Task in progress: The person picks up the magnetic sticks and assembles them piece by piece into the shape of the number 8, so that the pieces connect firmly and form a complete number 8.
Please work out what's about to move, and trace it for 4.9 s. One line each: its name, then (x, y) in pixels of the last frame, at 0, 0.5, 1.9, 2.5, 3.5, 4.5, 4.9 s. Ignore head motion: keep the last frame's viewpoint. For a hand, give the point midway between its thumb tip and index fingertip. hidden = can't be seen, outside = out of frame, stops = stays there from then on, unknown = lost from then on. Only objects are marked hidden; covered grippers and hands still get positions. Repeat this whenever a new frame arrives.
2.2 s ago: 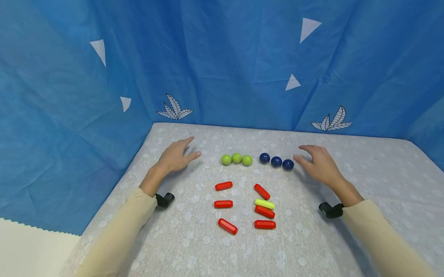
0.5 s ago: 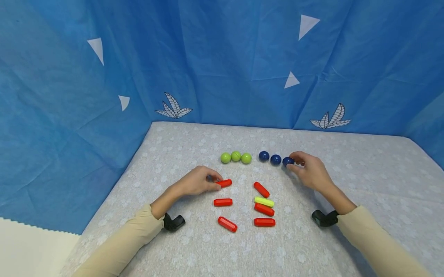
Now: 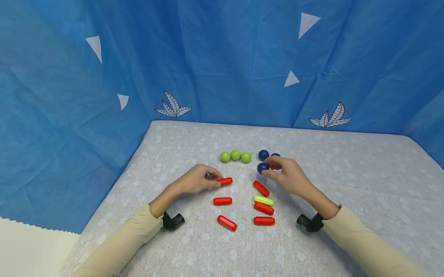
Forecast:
dark blue magnetic ball: (263, 168) (253, 172) (255, 175) stops
red magnetic stick: (224, 182) (226, 181) (240, 173) stops
left hand: (221, 184) (223, 183) (237, 175) (238, 174) (227, 153) (225, 156) (223, 159)
right hand: (264, 170) (252, 174) (255, 178) stops

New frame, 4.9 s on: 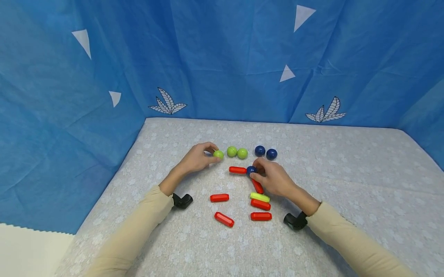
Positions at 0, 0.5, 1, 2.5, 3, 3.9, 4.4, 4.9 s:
green magnetic ball: (219, 155) (220, 168) stops
red magnetic stick: (219, 198) (219, 198) (219, 198) (219, 198) (219, 198) (218, 190) (214, 179) (217, 178)
left hand: (219, 156) (221, 170) (223, 171) (218, 169) (221, 187) (218, 190) (213, 177) (216, 177)

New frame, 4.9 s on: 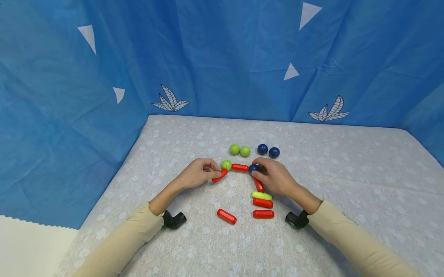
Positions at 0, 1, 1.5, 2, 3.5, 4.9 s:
green magnetic ball: (234, 149) (234, 149) (234, 149) (234, 149) (234, 150) (216, 161)
left hand: (219, 175) (221, 174) (223, 176) (223, 174) (236, 148) (216, 159)

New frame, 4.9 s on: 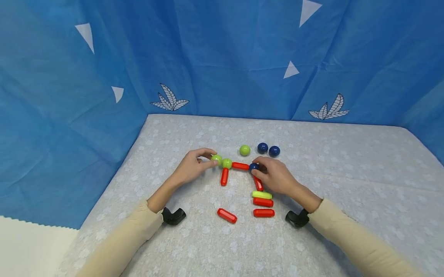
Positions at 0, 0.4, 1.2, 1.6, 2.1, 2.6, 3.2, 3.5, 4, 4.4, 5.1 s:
green magnetic ball: (216, 160) (217, 179) (221, 189) stops
left hand: (217, 159) (219, 179) (222, 190) (225, 188) (226, 190) (227, 189) (226, 187) (226, 189) stops
right hand: (252, 170) (252, 170) (252, 170) (252, 170) (252, 170) (251, 170) (251, 170) (252, 170) (252, 170) (258, 177) (266, 198)

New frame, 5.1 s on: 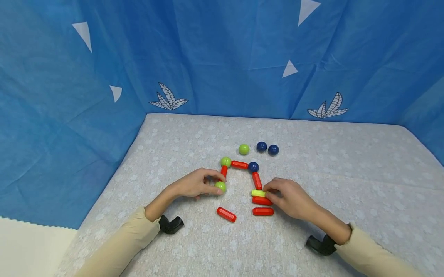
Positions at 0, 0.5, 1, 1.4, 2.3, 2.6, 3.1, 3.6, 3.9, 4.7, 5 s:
yellow-green magnetic stick: (261, 194) (260, 195) (247, 193) (238, 191) stops
green magnetic ball: (244, 149) (244, 149) (244, 149) (244, 149) (244, 149) (244, 149) (244, 149) (244, 148) (244, 149) (248, 156) (252, 169)
right hand: (265, 197) (263, 198) (250, 197) (239, 195) (238, 194) (239, 193) (245, 159) (241, 147) (241, 148) (247, 156) (252, 170)

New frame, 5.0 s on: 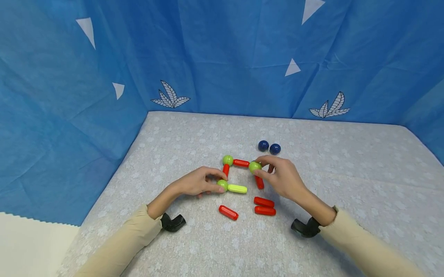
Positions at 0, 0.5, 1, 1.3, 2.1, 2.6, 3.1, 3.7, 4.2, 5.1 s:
green magnetic ball: (255, 168) (257, 184) (256, 191) stops
right hand: (254, 169) (257, 187) (255, 194) (253, 195) (252, 195) (253, 194) (258, 179) (256, 181) (255, 179) (251, 178)

